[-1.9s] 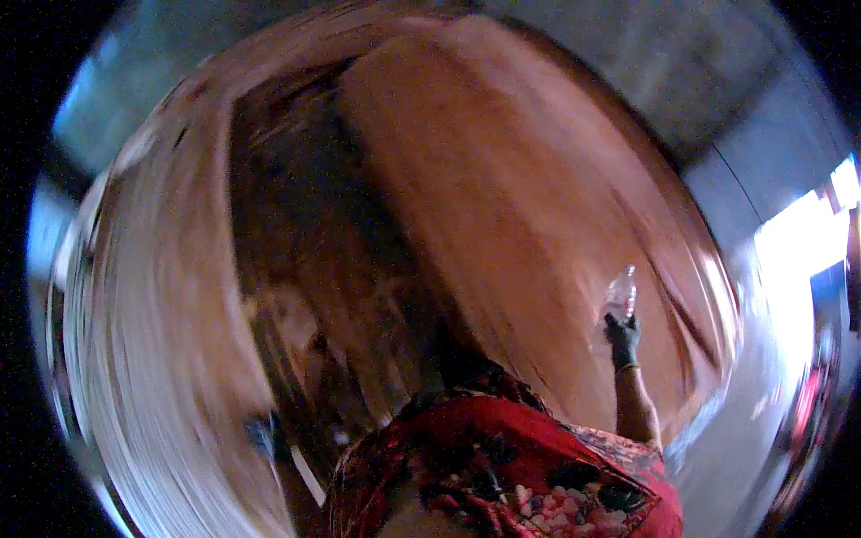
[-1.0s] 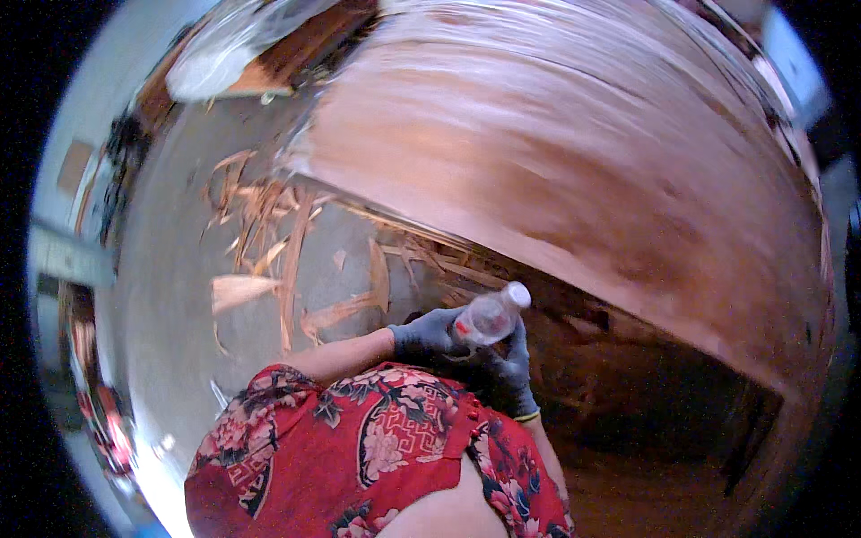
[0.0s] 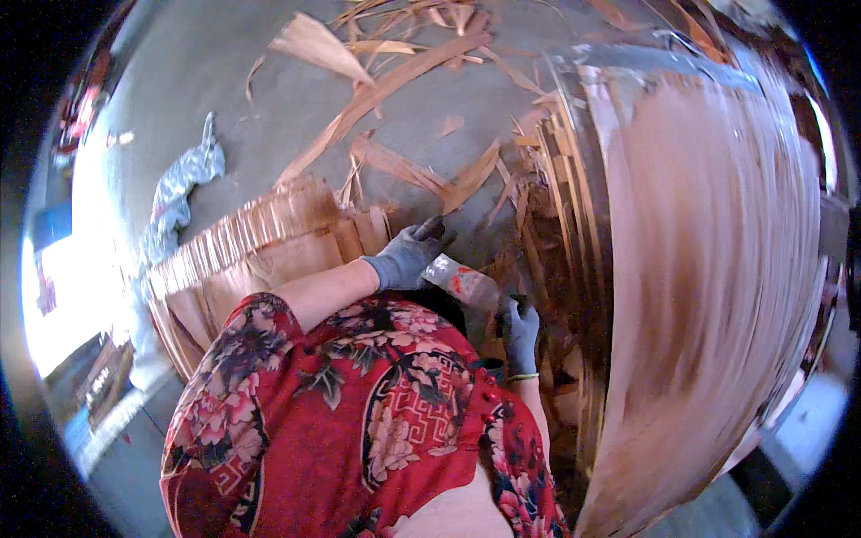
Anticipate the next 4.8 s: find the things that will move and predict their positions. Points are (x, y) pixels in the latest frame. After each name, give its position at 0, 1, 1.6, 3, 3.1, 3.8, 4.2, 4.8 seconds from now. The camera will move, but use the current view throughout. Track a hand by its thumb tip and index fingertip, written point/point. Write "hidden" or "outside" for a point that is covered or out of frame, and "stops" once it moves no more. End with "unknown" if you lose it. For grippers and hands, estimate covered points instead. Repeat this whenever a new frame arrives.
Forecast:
clear plastic bottle: (461, 282) (561, 173) hidden hidden hidden hidden hidden hidden
left hand: (433, 273)/(453, 233) (456, 270)/(457, 255) (444, 268)/(448, 246) (577, 325)/(611, 325) (616, 353)/(652, 347) (630, 297)/(651, 294) (645, 368)/(666, 366) (595, 478)/(615, 474)
right hand: (508, 300)/(508, 302) (565, 192)/(562, 192) (490, 252)/(485, 252) (494, 402)/(490, 398) (499, 411)/(496, 407) (494, 430)/(492, 427) (532, 485)/(533, 483) (591, 525)/(594, 527)

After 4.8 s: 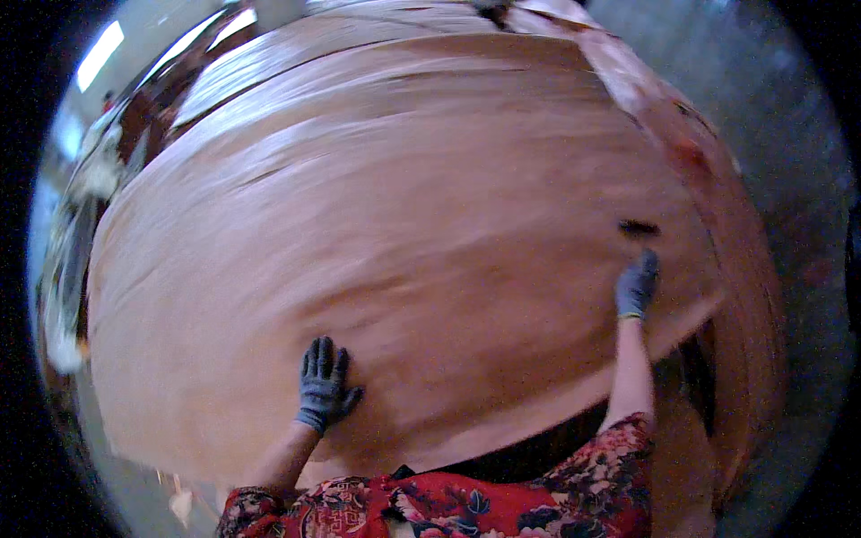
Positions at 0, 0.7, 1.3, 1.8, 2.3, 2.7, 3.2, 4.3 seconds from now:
black utility knife: (638, 227) (652, 220) (386, 270) (401, 455) (377, 337) (391, 354) (359, 332) hidden
orange veneer patch piece: hidden hidden hidden (328, 409) (328, 409) (328, 409) (311, 393) hidden
left hand: (361, 390)/(345, 351) (363, 387)/(346, 346) (357, 379)/(324, 342) (388, 517)/(367, 508) (421, 475)/(403, 467) (435, 492)/(414, 481) (401, 474)/(384, 464) outside
right hand: (635, 263)/(645, 249) (653, 226)/(664, 219) (385, 294)/(372, 274) (389, 472)/(383, 457) (373, 351)/(368, 340) (390, 371)/(387, 357) (360, 347)/(364, 341) unknown

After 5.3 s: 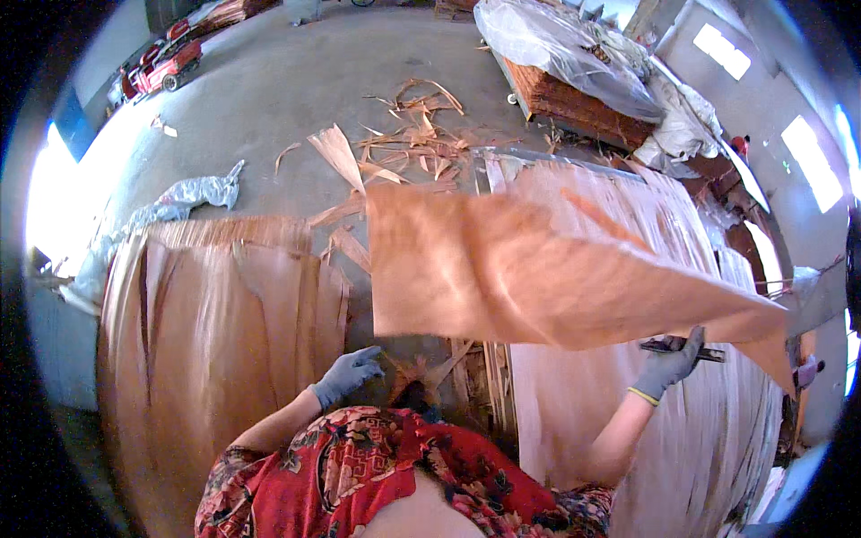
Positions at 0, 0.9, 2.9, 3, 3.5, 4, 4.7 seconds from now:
black utility knife: (683, 350) (589, 401) (528, 376) (528, 374) (532, 375) (536, 381) (534, 231)
orange veneer patch piece: (504, 269) (556, 266) (517, 216) (516, 216) (514, 219) (517, 229) (518, 208)
left hand: (375, 366)/(378, 349) (450, 194)/(454, 195) (495, 193)/(486, 200) (495, 194)/(486, 201) (494, 196)/(484, 204) (487, 209)/(476, 218) (489, 207)/(475, 213)
right hand: (702, 322)/(697, 324) (605, 395)/(595, 393) (533, 368)/(530, 369) (535, 366)/(531, 368) (536, 368)/(532, 369) (540, 373)/(533, 375) (540, 225)/(540, 227)

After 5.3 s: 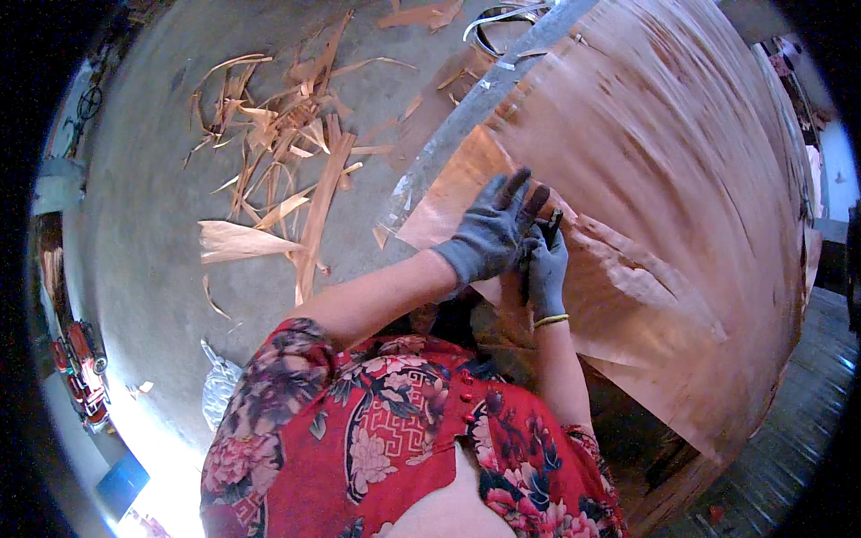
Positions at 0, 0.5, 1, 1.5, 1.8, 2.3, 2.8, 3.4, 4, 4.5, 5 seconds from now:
black utility knife: (549, 231) (550, 238) (547, 243) (519, 178) (566, 164) (584, 162) (507, 158) (501, 148) (515, 168) (535, 200) (532, 200)
orange veneer patch piece: (474, 182) (507, 255) stops
left hand: (534, 240)/(537, 188) (512, 224)/(520, 193) (513, 219)/(501, 165) (503, 201)/(503, 168) (503, 203)/(505, 172) (506, 206)/(498, 163) (505, 201)/(497, 162) (501, 195)/(496, 163) (498, 199)/(492, 164) (498, 200)/(489, 165) (505, 197)/(513, 173)
right hand: (537, 229)/(536, 222) (536, 234)/(533, 228) (550, 226)/(539, 223) (519, 182)/(517, 174) (545, 197)/(549, 184) (575, 177)/(584, 172) (512, 173)/(521, 169) (511, 163)/(519, 159) (524, 187)/(533, 182) (546, 219)/(548, 206) (548, 211)/(547, 200)

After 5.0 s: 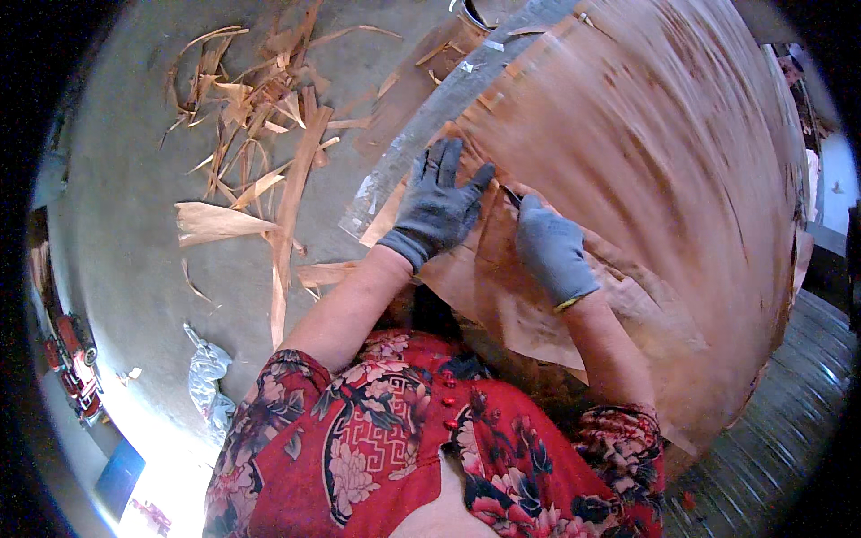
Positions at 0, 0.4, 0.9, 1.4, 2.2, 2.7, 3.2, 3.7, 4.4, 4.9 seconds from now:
black utility knife: (513, 198) (517, 214) (533, 252) (541, 270) (569, 338) (568, 361) (649, 285) (678, 285) (567, 301) (530, 403)
orange veneer patch piece: (478, 256) (478, 256) (478, 256) (478, 256) (478, 256) (478, 256) (478, 256) (478, 256) (493, 282) (480, 270)
long wrinkled veneer offcut: hidden hidden hidden hidden hidden (604, 295) (604, 295) (613, 281) (667, 296) (667, 296)
left hand: (482, 194)/(491, 167) (473, 196)/(487, 165) (464, 197)/(482, 165) (480, 213)/(481, 156) (474, 191)/(473, 135) (471, 182)/(466, 125) (475, 192)/(463, 126) (497, 228)/(469, 151) (506, 236)/(479, 158) (434, 154)/(425, 90)
right hand: (529, 211)/(529, 198) (531, 236)/(534, 230) (547, 272)/(549, 269) (555, 291)/(559, 287) (572, 355)/(578, 349) (566, 378)/(573, 374) (621, 301)/(656, 280) (676, 287)/(690, 273) (551, 311)/(566, 300) (528, 398)/(534, 396)

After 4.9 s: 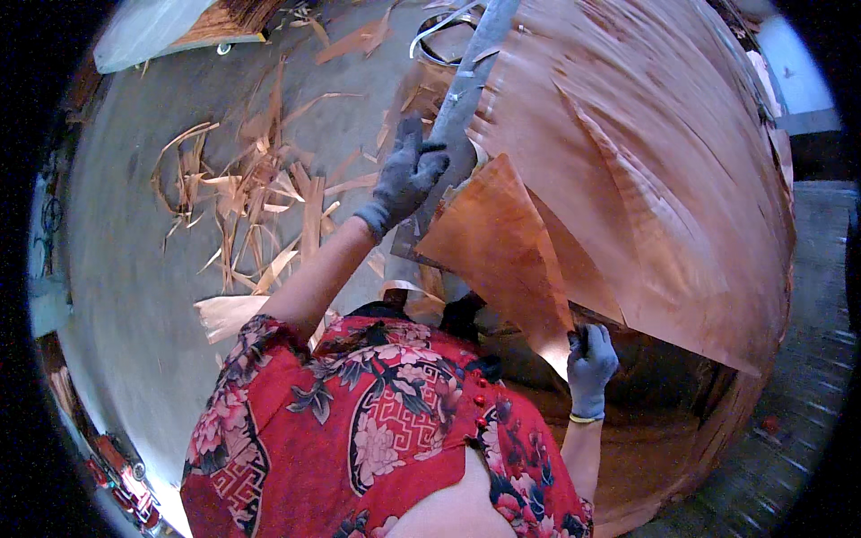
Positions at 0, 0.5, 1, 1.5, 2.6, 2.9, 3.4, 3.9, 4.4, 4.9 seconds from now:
black utility knife: (580, 336) (546, 302) (515, 329) (536, 335) (568, 229) (560, 235) (549, 331) (558, 277) (619, 235) (594, 230)
orange veneer patch piece: (498, 242) (471, 251) (464, 262) (487, 264) (670, 128) stops
torn veneer corner piece: (572, 256) (572, 256) (572, 256) (572, 256) (542, 255) (532, 254) (522, 332) (515, 336) hidden hidden
large veneer sheet: (666, 155) (666, 155) (666, 155) (666, 155) (666, 155) (666, 155) (678, 183) (689, 180) (691, 158) (692, 171)
left hand: (437, 161)/(417, 118) (458, 136)/(445, 100) (468, 137)/(459, 104) (474, 145)/(472, 137) (484, 146)/(484, 139) (492, 140)/(489, 128) (479, 139)/(478, 134) (533, 98)/(521, 93) (542, 105)/(527, 112) (521, 134)/(508, 142)
right hand: (576, 333)/(581, 329) (544, 315)/(554, 292) (536, 338)/(537, 333) (542, 340)/(547, 333) (563, 232)/(568, 221) (554, 243)/(557, 235) (544, 337)/(548, 329) (562, 288)/(576, 261) (608, 231)/(624, 212) (577, 232)/(598, 216)

